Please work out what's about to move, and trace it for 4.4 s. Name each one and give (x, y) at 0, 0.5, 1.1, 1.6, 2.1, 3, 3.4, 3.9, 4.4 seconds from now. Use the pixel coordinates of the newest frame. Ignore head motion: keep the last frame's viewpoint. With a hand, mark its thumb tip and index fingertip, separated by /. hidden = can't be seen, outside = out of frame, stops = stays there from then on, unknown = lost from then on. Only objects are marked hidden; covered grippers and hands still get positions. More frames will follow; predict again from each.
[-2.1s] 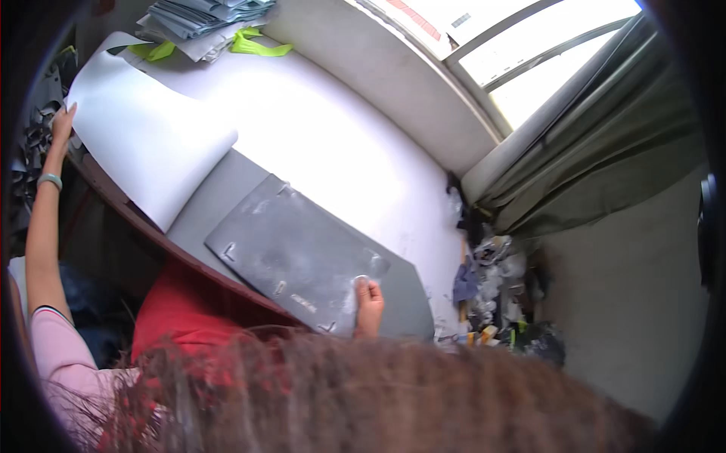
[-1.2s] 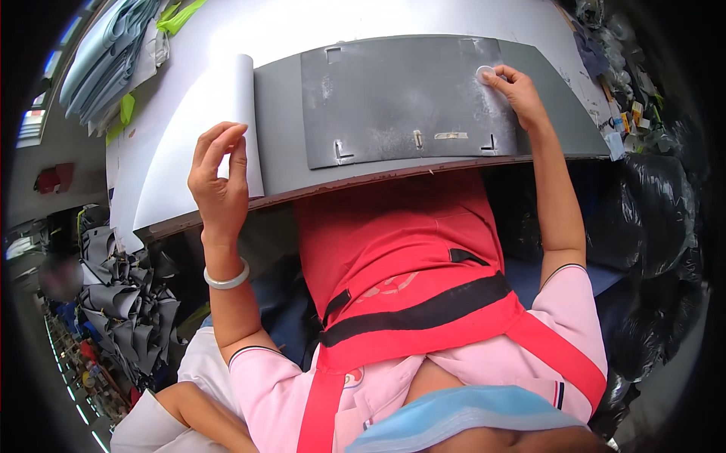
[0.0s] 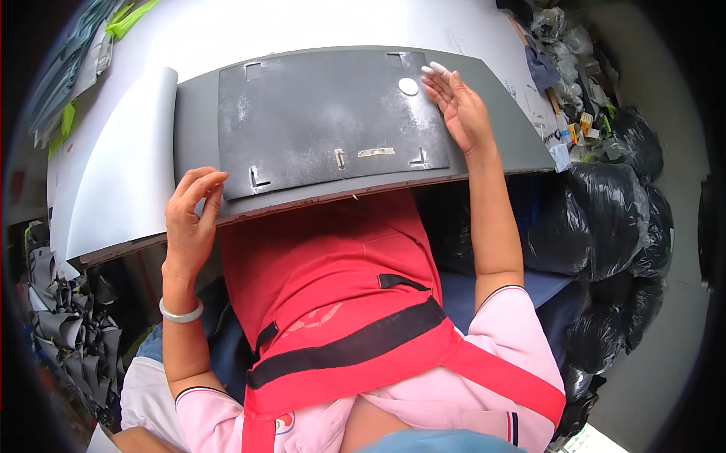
left hand: (217, 190)/(222, 180) (219, 190)/(223, 178) (229, 185)/(235, 175) (241, 184)/(246, 173) (248, 189)/(255, 178) (259, 188)/(267, 175) (274, 204)/(280, 193) (248, 326)/(247, 325) (230, 372)/(225, 362)
right hand: (456, 78)/(432, 76) (466, 84)/(440, 82) (563, 157)/(568, 158) (547, 162)/(559, 156) (558, 149)/(559, 147) (555, 153)/(557, 146) (559, 134)/(566, 134) (541, 181)/(537, 198) (465, 308)/(456, 305)

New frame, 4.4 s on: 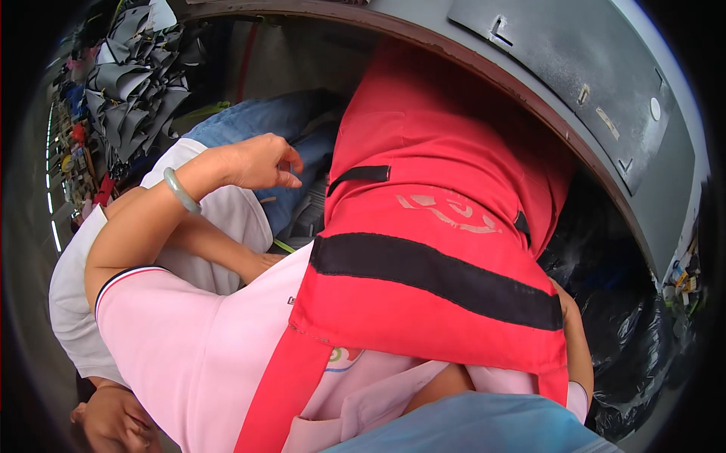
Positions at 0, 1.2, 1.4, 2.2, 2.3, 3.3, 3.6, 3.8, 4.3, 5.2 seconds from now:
left hand: (297, 184)/(296, 170) (345, 136)/(379, 123) (343, 112)/(388, 102) (342, 161)/(364, 127) (337, 144)/(355, 108) (365, 126)/(418, 116) (404, 145)/(468, 119) (445, 180)/(499, 141) (470, 235)/(524, 170) (425, 112)/(435, 134)
right hand: (525, 296)/(521, 285) (515, 311)/(514, 299) (506, 317)/(505, 306) (528, 302)/(528, 292) (557, 286)/(558, 276) (604, 368)/(597, 350) (535, 229)/(530, 220) (507, 220)/(507, 196) (481, 214)/(473, 194) (507, 193)/(498, 183)

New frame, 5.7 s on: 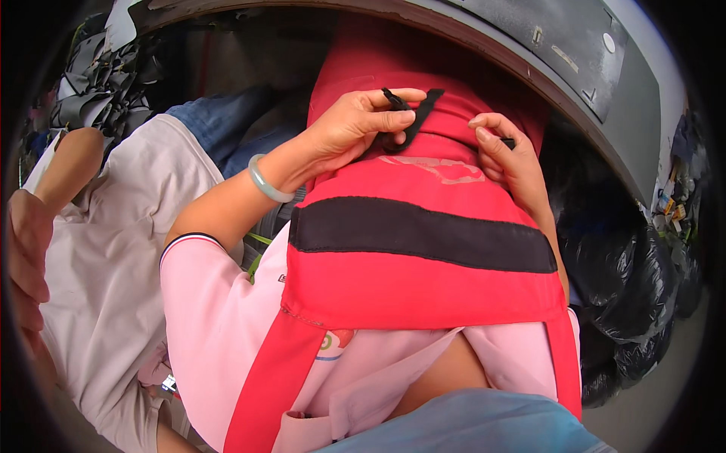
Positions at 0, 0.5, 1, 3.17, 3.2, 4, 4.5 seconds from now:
left hand: (414, 115)/(426, 109) (440, 145)/(469, 116) (426, 147)/(410, 160) (461, 134)/(445, 157) (461, 135)/(446, 159) (486, 160)/(482, 165) (484, 180)/(477, 184)
right hand: (479, 132)/(471, 126) (451, 152)/(446, 137) (449, 158)/(446, 144) (464, 97)/(436, 66) (463, 97)/(435, 67) (515, 75)/(482, 70) (444, 92)/(433, 90)

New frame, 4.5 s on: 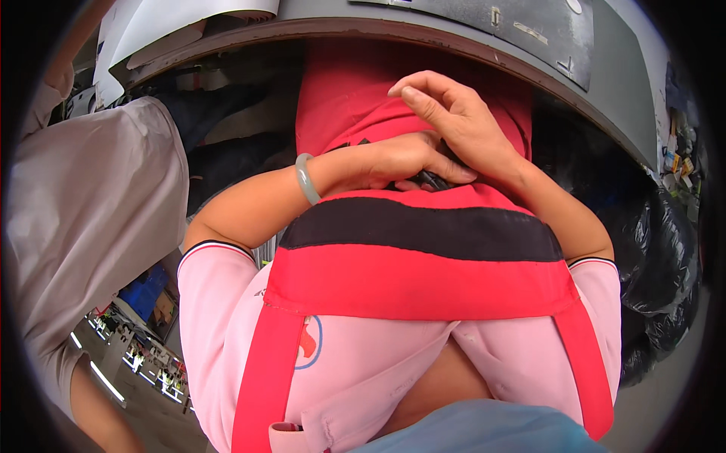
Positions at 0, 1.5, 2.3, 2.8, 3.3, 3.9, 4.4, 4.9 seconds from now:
left hand: (471, 176)/(467, 181) (441, 113)/(452, 106) (460, 113)/(470, 97) (443, 97)/(451, 72) (449, 107)/(461, 79) (459, 116)/(476, 85) (470, 120)/(487, 118) (383, 61)/(393, 51)
right hand: (410, 94)/(402, 94) (469, 157)/(476, 174) (461, 150)/(468, 165) (463, 148)/(475, 163) (467, 149)/(477, 164) (469, 152)/(474, 167) (452, 159)/(462, 177) (585, 5)/(587, 8)

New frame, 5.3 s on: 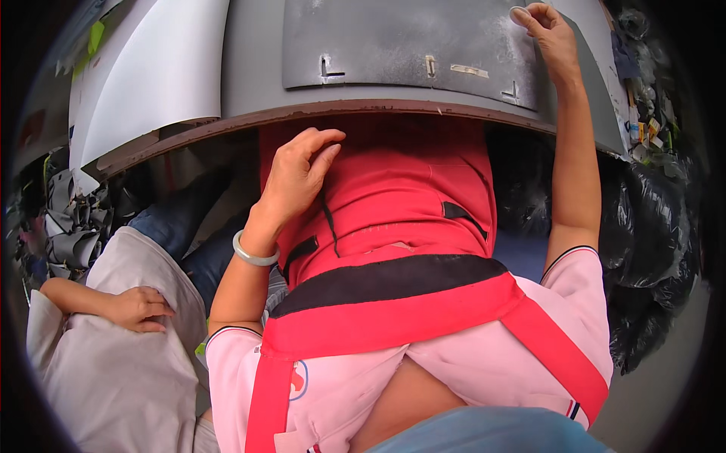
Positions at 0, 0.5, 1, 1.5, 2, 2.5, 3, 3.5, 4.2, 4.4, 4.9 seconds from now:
dark gray slotted template: (420, 31) (414, 40) (410, 52) (409, 59) (408, 54) (409, 56) (406, 60) (410, 58) (408, 40) stops
round white tailor's chalk: (518, 15) (538, 69) (538, 90) (539, 95) (536, 99) hidden hidden hidden (540, 104) (527, 86) (502, 97)
left hand: (335, 147)/(339, 136) (320, 78)/(320, 63) (316, 99)/(314, 82) stops
right hand: (520, 11)/(520, 9) (535, 66)/(538, 62) (529, 88)/(536, 78) (529, 93)/(536, 84) (528, 95)/(533, 90) (516, 105)/(518, 97) (505, 113)/(510, 103) (505, 113)/(512, 107) (536, 108)/(528, 82) (524, 87)/(522, 67) (506, 101)/(505, 94)

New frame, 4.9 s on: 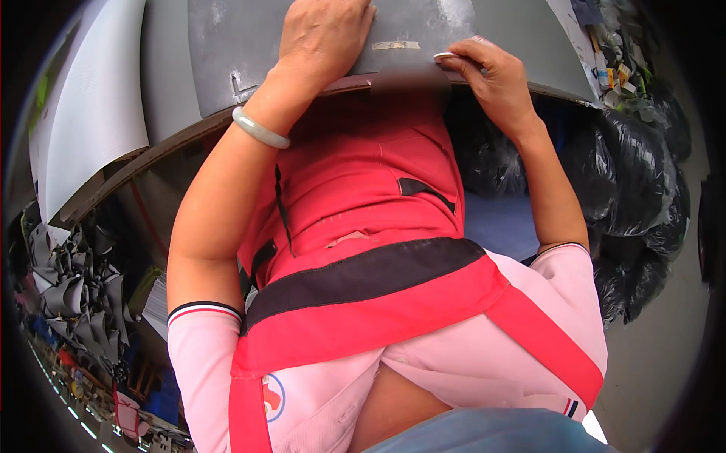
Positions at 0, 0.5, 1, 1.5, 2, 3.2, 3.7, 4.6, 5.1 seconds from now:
dark gray slotted template: (329, 23) (329, 23) (329, 23) (329, 23) (329, 23) (329, 23) (329, 23) (329, 23) (348, 13)
round white tailor's chalk: (445, 55) (464, 59) outside outside hidden outside (267, 79) outside outside
left hand: (371, 7)/(358, 8) (372, 6)/(357, 6) (369, 15)/outside unknown
right hand: (449, 59)/(448, 51) (456, 56)/(460, 49) outside outside outside outside (255, 69)/(262, 59) outside outside

